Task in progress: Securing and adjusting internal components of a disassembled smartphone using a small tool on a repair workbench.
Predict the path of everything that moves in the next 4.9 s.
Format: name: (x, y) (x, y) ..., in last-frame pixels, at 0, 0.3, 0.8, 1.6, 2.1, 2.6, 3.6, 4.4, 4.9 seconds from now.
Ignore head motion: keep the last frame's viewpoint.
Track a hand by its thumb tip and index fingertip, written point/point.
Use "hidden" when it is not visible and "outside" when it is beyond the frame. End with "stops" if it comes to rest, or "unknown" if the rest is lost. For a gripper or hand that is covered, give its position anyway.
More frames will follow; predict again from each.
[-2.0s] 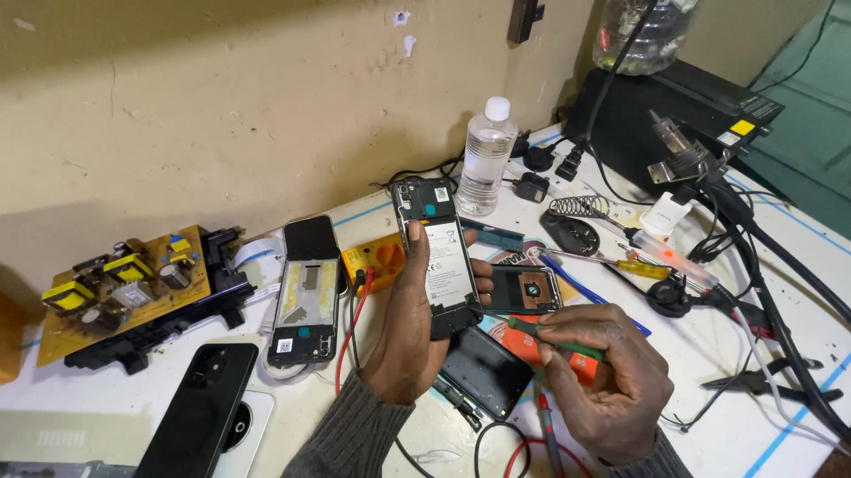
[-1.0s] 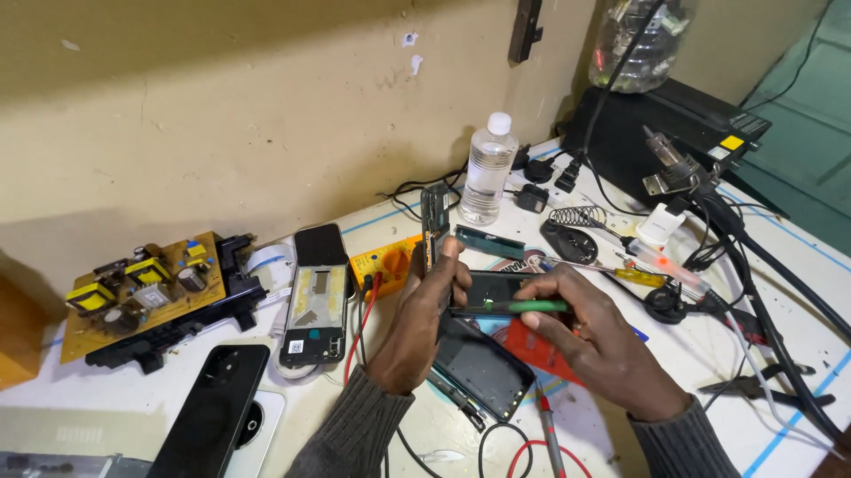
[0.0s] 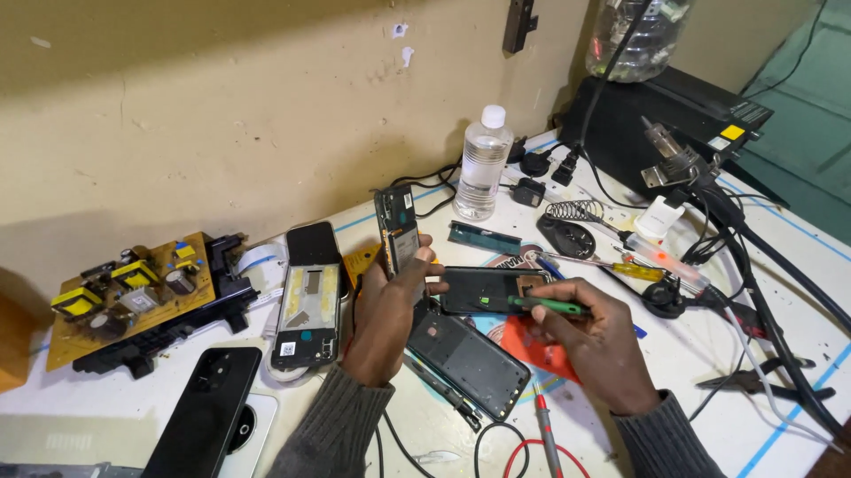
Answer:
smartphone with exposed battery: (403, 250) (406, 262) (422, 285) (439, 288) (435, 285) (430, 289) (474, 306) stops
green-handled screwdriver: (539, 304) (533, 310) (555, 298) (552, 303) (550, 304) (558, 299) (559, 304) (566, 312) (559, 313)
left hand: (426, 249)/(428, 236) (437, 270)/(431, 240) (465, 285)/(457, 266) (477, 282)/(476, 264) (477, 276)/(472, 260) (468, 287)/(461, 272) (497, 278)/(503, 274) (499, 287)/(507, 281) (505, 291)/(509, 280)
right hand: (537, 310)/(530, 298) (530, 317)/(522, 304) (553, 305)/(553, 291) (559, 312)/(559, 298) (554, 312)/(556, 296) (565, 311)/(567, 294) (563, 304)/(570, 291) (580, 308)/(585, 304) (566, 307)/(569, 303)

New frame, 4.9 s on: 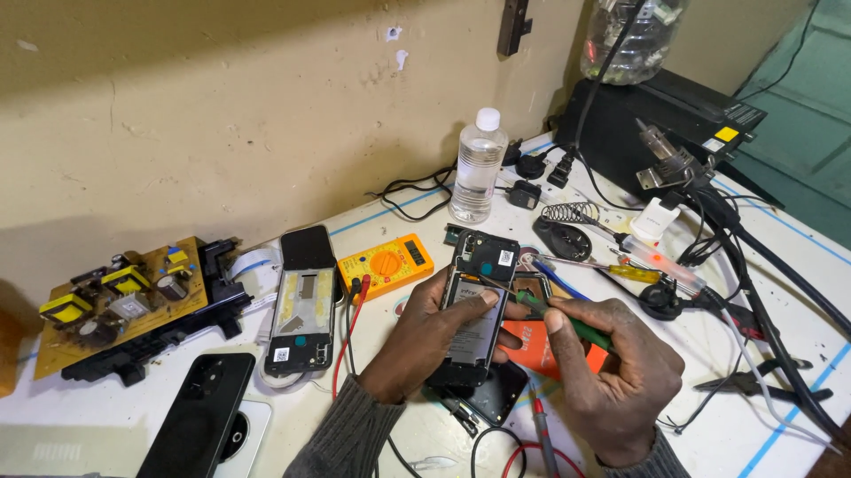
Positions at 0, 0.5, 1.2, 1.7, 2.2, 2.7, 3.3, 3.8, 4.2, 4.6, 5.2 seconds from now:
smartphone with exposed battery: (473, 311) (462, 305) (449, 306) (435, 293) (423, 286) (392, 276) (396, 284) (420, 299) (428, 296) stops
green-handled screwdriver: (552, 315) (534, 276) (515, 257) (500, 242) (543, 268) (512, 309) (514, 310) (535, 301) (535, 304) stops
left hand: (498, 293)/(502, 282) (479, 269)/(494, 295) (401, 236)/(489, 299) (386, 230)/(477, 274) (432, 241)/(456, 264) (428, 262)/(423, 255) (432, 284)/(427, 257) (458, 287)/(456, 280) (460, 282)/(467, 275) (462, 282)/(462, 266) (464, 279)/(459, 259)
right hand: (559, 309)/(562, 305) (549, 290)/(576, 307) (486, 229)/(528, 234) (500, 261)/(491, 224) (531, 282)/(543, 264) (514, 314)/(513, 304) (513, 314)/(514, 305) (535, 309)/(538, 297) (539, 312)/(542, 299) (537, 315)/(542, 302) (530, 315)/(537, 301)

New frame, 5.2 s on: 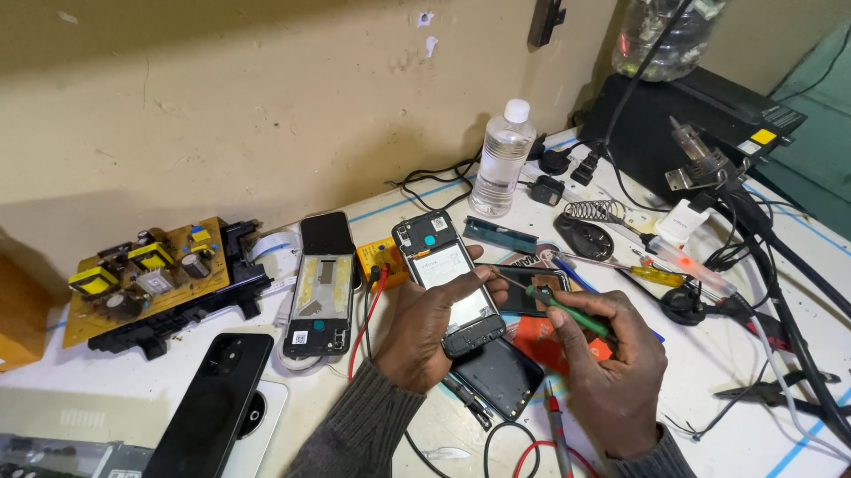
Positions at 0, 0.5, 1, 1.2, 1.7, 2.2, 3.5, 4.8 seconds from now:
smartphone with exposed battery: (448, 281) (435, 269) (434, 268) (436, 269) (436, 256) (435, 255) (395, 244) (399, 249)
green-handled screwdriver: (556, 304) (549, 349) (542, 353) (539, 351) (514, 335) (514, 327) (583, 370) (593, 382)
left hand: (489, 271)/(483, 251) (440, 225)/(471, 237) (439, 227)/(471, 236) (441, 226)/(472, 234) (454, 233)/(467, 247) (449, 231)/(466, 231) (430, 235)/(425, 224) (433, 239)/(427, 228)
right hand: (555, 312)/(562, 298) (542, 346)/(547, 335) (535, 350)/(539, 341) (533, 349)/(537, 341) (521, 348)/(517, 333) (532, 326)/(543, 348) (580, 329)/(581, 331) (555, 305)/(550, 272)

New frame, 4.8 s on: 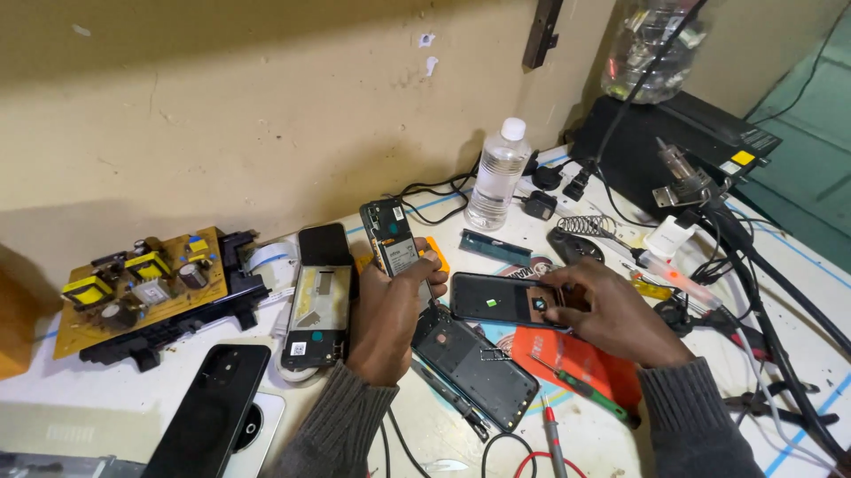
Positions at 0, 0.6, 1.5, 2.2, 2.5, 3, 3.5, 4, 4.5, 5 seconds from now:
smartphone with exposed battery: (399, 263) (391, 263) (391, 254) (416, 270) (435, 285) (420, 289) (422, 323) (434, 311) (438, 292) (448, 298)
phone back cover with copper patch: (508, 300) (507, 305) (514, 311) (522, 306) (539, 302) (528, 303) stops
left hand: (433, 253)/(426, 242) (425, 248)/(418, 240) (436, 248)/(419, 230) (458, 289)/(458, 262) (477, 304)/(472, 285) (458, 291)/(450, 280) (450, 328)/(427, 251) (462, 297)/(453, 273) (458, 275)/(445, 250) (460, 252)/(457, 260)
right hand: (550, 318)/(544, 286) (530, 351)/(532, 272) (547, 342)/(555, 318) (583, 310)/(579, 281) (601, 266)/(582, 247) (574, 301)/(583, 272) (468, 364)/(464, 354) (528, 352)/(500, 355) (503, 374)/(498, 365) (568, 377)/(573, 378)

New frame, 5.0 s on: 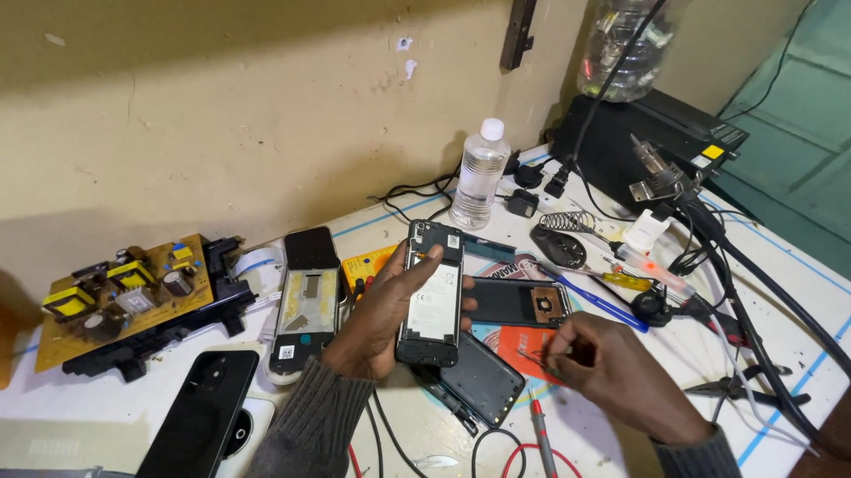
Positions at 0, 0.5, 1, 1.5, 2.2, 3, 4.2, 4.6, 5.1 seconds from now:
smartphone with exposed battery: (431, 293) (432, 295) (409, 269) (412, 279) (464, 293) (491, 322) (497, 299) (531, 308) (536, 310)
phone back cover with copper patch: (516, 303) (512, 303) (514, 298) (513, 298) (501, 328) (503, 332) (501, 303) (536, 299) (540, 301)
left hand: (441, 248)/(439, 256) (416, 244)/(454, 263) (404, 219)/(429, 244) (406, 223)/(435, 247) (493, 319)/(487, 250) (511, 366)/(508, 274) (485, 285)/(497, 292) (519, 308)/(529, 296) (527, 308)/(542, 283)
right hand: (551, 367)/(556, 368) (563, 332)/(548, 317) (579, 305)/(574, 293) (584, 304)/(578, 289) (552, 325)/(552, 296) (543, 335)/(530, 288) (521, 302)/(532, 300) (554, 287)/(555, 271) (584, 279)/(564, 277)

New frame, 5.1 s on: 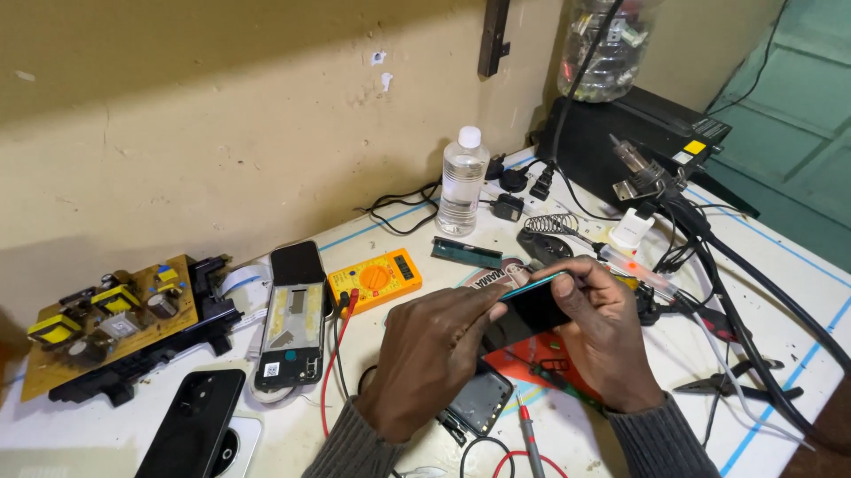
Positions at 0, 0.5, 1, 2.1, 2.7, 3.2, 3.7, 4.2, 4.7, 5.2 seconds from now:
smartphone with exposed battery: (512, 313) (491, 315) (454, 303) (431, 308) (421, 300) (433, 294) (410, 307) (414, 306) (432, 319) (426, 287)
phone back cover with copper patch: (513, 304) (491, 315) (454, 303) (438, 298) (425, 291) (436, 292) (410, 315) (416, 314) (433, 329) (426, 287)
left hand: (500, 312)/(515, 287) (478, 303)/(480, 301) (477, 307)/(471, 276) (458, 327)/(439, 292) (426, 296)/(407, 273) (472, 297)/(464, 274) (397, 248)/(418, 276) (413, 253)/(423, 287) (389, 255)/(446, 293) (461, 286)/(457, 278)
right hand: (560, 281)/(542, 279) (530, 280)/(525, 310) (495, 313)/(494, 302) (475, 333)/(471, 312) (484, 332)/(491, 320) (489, 316)/(487, 307) (458, 347)/(457, 330) (444, 343)/(459, 338) (465, 354)/(472, 337) (471, 328)/(483, 303)

